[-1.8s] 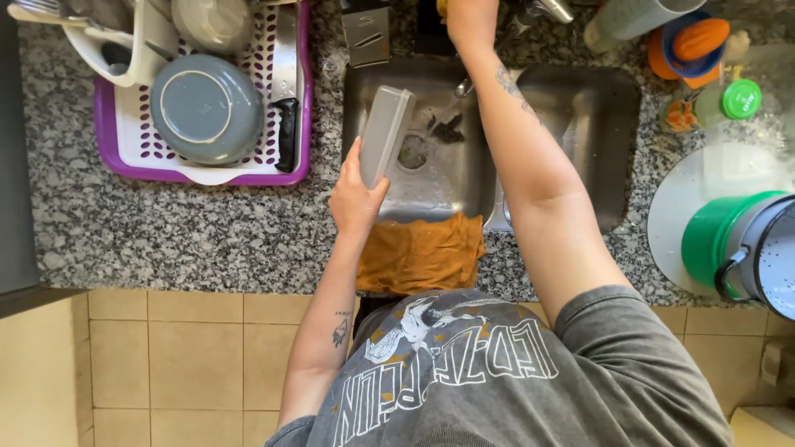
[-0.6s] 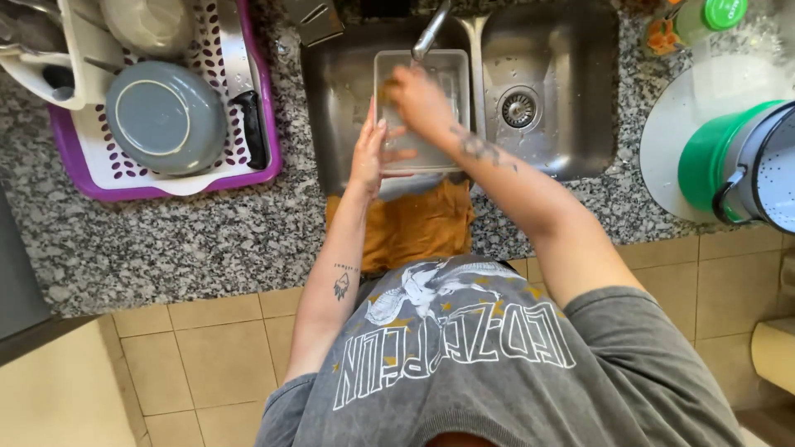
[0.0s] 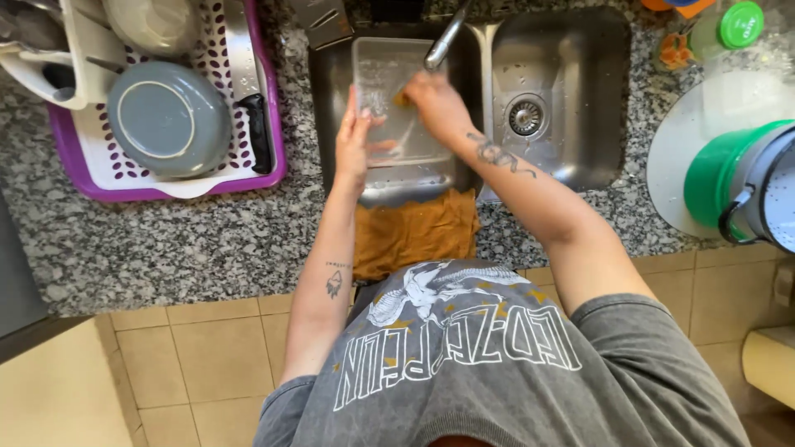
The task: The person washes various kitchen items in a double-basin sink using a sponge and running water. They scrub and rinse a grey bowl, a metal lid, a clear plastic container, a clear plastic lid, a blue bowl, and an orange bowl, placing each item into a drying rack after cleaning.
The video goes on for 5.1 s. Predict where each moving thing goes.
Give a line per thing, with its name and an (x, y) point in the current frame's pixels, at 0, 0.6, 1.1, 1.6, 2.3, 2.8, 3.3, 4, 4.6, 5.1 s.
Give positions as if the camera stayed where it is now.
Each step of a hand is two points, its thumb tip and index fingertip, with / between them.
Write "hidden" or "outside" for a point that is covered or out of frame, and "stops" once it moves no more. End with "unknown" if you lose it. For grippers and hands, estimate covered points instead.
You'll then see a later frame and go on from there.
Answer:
frosted rectangular plastic container: (401, 102) (412, 123) (402, 116) (393, 109) (386, 103) (385, 89) (373, 101) (410, 113) (407, 109) (401, 113)
yellow sponge: (404, 97) (382, 79) (398, 99) (412, 116) (408, 118) (387, 142) (405, 138) hidden hidden hidden
left hand: (369, 113)/(352, 88) (377, 137)/(365, 100) (365, 137)/(354, 93) (370, 135)/(360, 92) (364, 129)/(353, 86) (364, 117)/(345, 92) (360, 121)/(338, 101) (380, 130)/(361, 105) (370, 115)/(358, 101) (366, 120)/(349, 109)
right hand: (418, 99)/(406, 96) (395, 85)/(381, 73) (427, 84)/(420, 83) (416, 129)/(415, 115) (407, 132)/(409, 127) (392, 140)/(396, 145) (402, 143)/(409, 138) (416, 86)/(408, 80) (372, 146)/(379, 155) (379, 147)/(383, 158)

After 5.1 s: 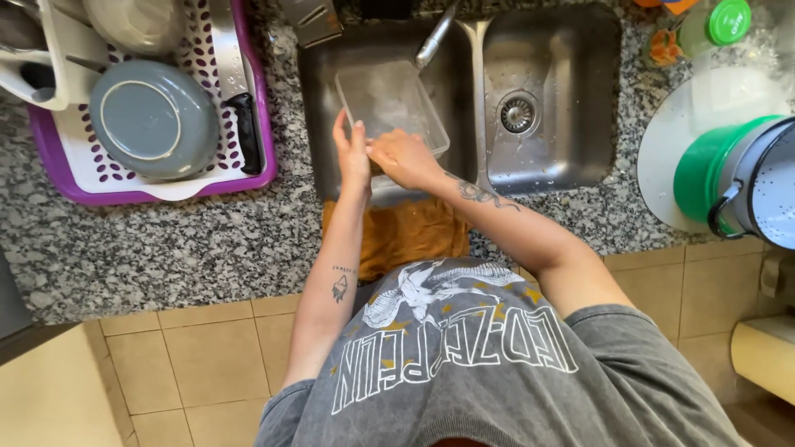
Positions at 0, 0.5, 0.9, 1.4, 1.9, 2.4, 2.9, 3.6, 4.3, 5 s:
frosted rectangular plastic container: (391, 114) (408, 119) (399, 97) (417, 101) (404, 98) (382, 97) (387, 121) (394, 91) (436, 86) (400, 127)
yellow sponge: hidden (409, 170) (430, 84) (372, 95) hidden hidden hidden hidden hidden hidden
left hand: (356, 122)/(339, 111) (345, 107)/(353, 116) (381, 138)/(354, 112) (386, 149)/(362, 111) (364, 124)/(347, 115) (366, 116)/(324, 87) (347, 142)/(345, 142) (371, 121)/(350, 86) (380, 141)/(378, 106) (349, 99)/(337, 106)
right hand: (370, 150)/(374, 160) (393, 172)/(412, 168) (422, 106)/(437, 88) (374, 108)/(368, 87) (361, 145)/(378, 155) (435, 122)/(444, 118) (436, 115)/(429, 115) (430, 130)/(426, 109) (495, 121)/(502, 72) (463, 74)/(429, 88)

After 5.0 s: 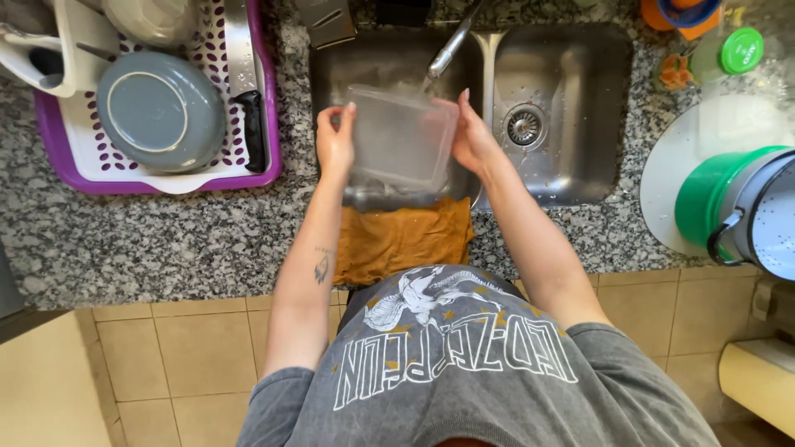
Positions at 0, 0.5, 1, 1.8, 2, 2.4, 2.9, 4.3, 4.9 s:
frosted rectangular plastic container: (401, 137) (416, 115) (417, 124) (385, 139) (396, 128) (389, 126) (432, 116) (421, 110) (413, 138)
left hand: (352, 105)/(340, 110) (453, 94)/(443, 92) (379, 76)/(353, 61) (405, 127)/(388, 97) (438, 129)/(425, 110) (433, 115)/(426, 85) (438, 189)/(430, 168) (364, 111)/(358, 115) (343, 155)/(331, 147)
right hand: (467, 89)/(432, 100) (485, 99)/(463, 102) (485, 86)/(458, 101) (432, 98)/(428, 87) (450, 94)/(442, 80) (448, 97)/(441, 82) (477, 77)/(469, 56) (473, 82)/(473, 100) (447, 192)/(469, 156)

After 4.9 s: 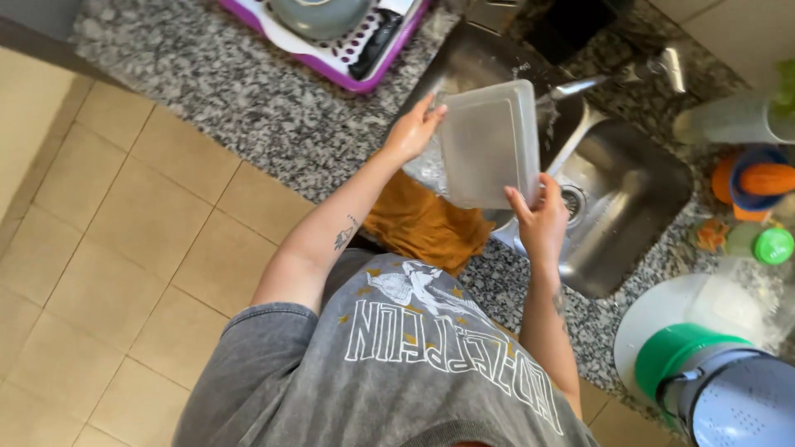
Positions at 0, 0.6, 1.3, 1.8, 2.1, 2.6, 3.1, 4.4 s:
frosted rectangular plastic container: (488, 145) (404, 12) outside outside stops
yellow sponge: (507, 165) (507, 165) (507, 165) (507, 165) (507, 165) hidden hidden (487, 97)
clear ribbed plastic tray: (739, 296) (739, 296) (739, 296) (739, 296) (787, 300) (592, 186) (475, 93) (495, 109)
left hand: (444, 106)/(432, 98) outside outside (429, 110)/(426, 66) (423, 116)/(419, 79) (520, 150)/(507, 140) (448, 83)/(432, 49) (452, 75)/(445, 93)
right hand: (505, 190)/(540, 175) (377, 51)/(377, 60) (516, 193)/(521, 194) (741, 309)/(728, 321) outside (661, 247)/(678, 223) (489, 157)/(506, 145) (477, 109)/(485, 95)

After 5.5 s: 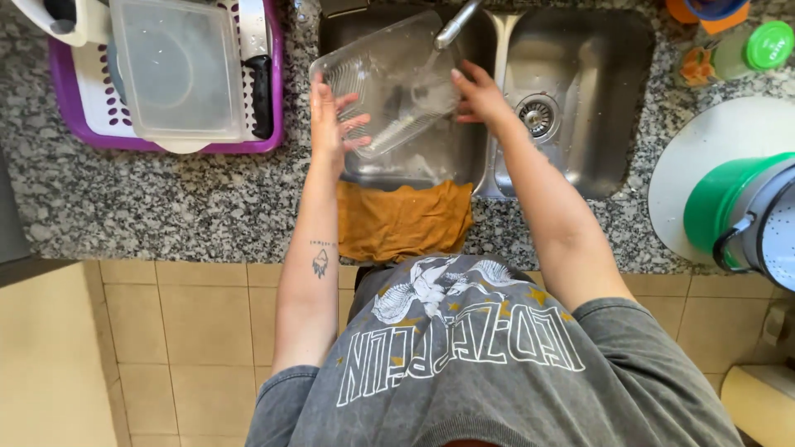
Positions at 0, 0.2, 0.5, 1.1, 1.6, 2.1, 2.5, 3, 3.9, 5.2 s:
clear ribbed plastic tray: (385, 84) (420, 91) (466, 70) (414, 73) (471, 88) (469, 88) (469, 96) (400, 133) (407, 90) (424, 65)
left hand: (324, 88)/(319, 72) (345, 105)/(357, 102) (416, 130)/(413, 112) (362, 112)/(353, 91) (418, 105)/(409, 108) (420, 106)/(414, 102) (414, 110)/(405, 87) (344, 139)/(333, 106) (340, 111)/(346, 79) (374, 58)/(354, 34)
right hand: (454, 75)/(462, 64) (491, 88)/(486, 74) (536, 101)/(541, 73) (472, 120)/(476, 92) (534, 146)/(540, 115) (536, 145)/(545, 113) (527, 154)/(533, 123) (483, 151)/(471, 134) (467, 128)/(475, 102) (498, 80)/(490, 79)

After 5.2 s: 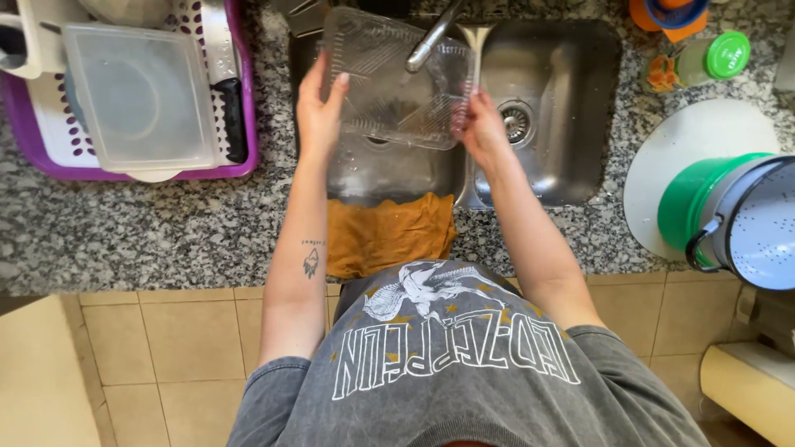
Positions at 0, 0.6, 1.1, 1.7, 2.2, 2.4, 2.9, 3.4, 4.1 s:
clear ribbed plastic tray: (397, 78) (473, 128) (536, 162) (114, 93) (152, 67) stops
metal box grater with black handle: (304, 15) (304, 15) (304, 15) (304, 15) (304, 15) (304, 15) (354, 75) outside outside
left hand: (344, 78)/(322, 52) (372, 156)/(354, 130) (337, 193)/(329, 171) (72, 172)/outside (136, 109)/(20, 81) (131, 115)/(59, 83) (191, 141)/(155, 126) (365, 171)/(360, 150) (446, 186)/(447, 169)
right hand: (472, 91)/(464, 90) (509, 130)/(527, 120) (571, 170)/(591, 165) (82, 98)/(94, 13) (244, 105)/(263, 72) unknown

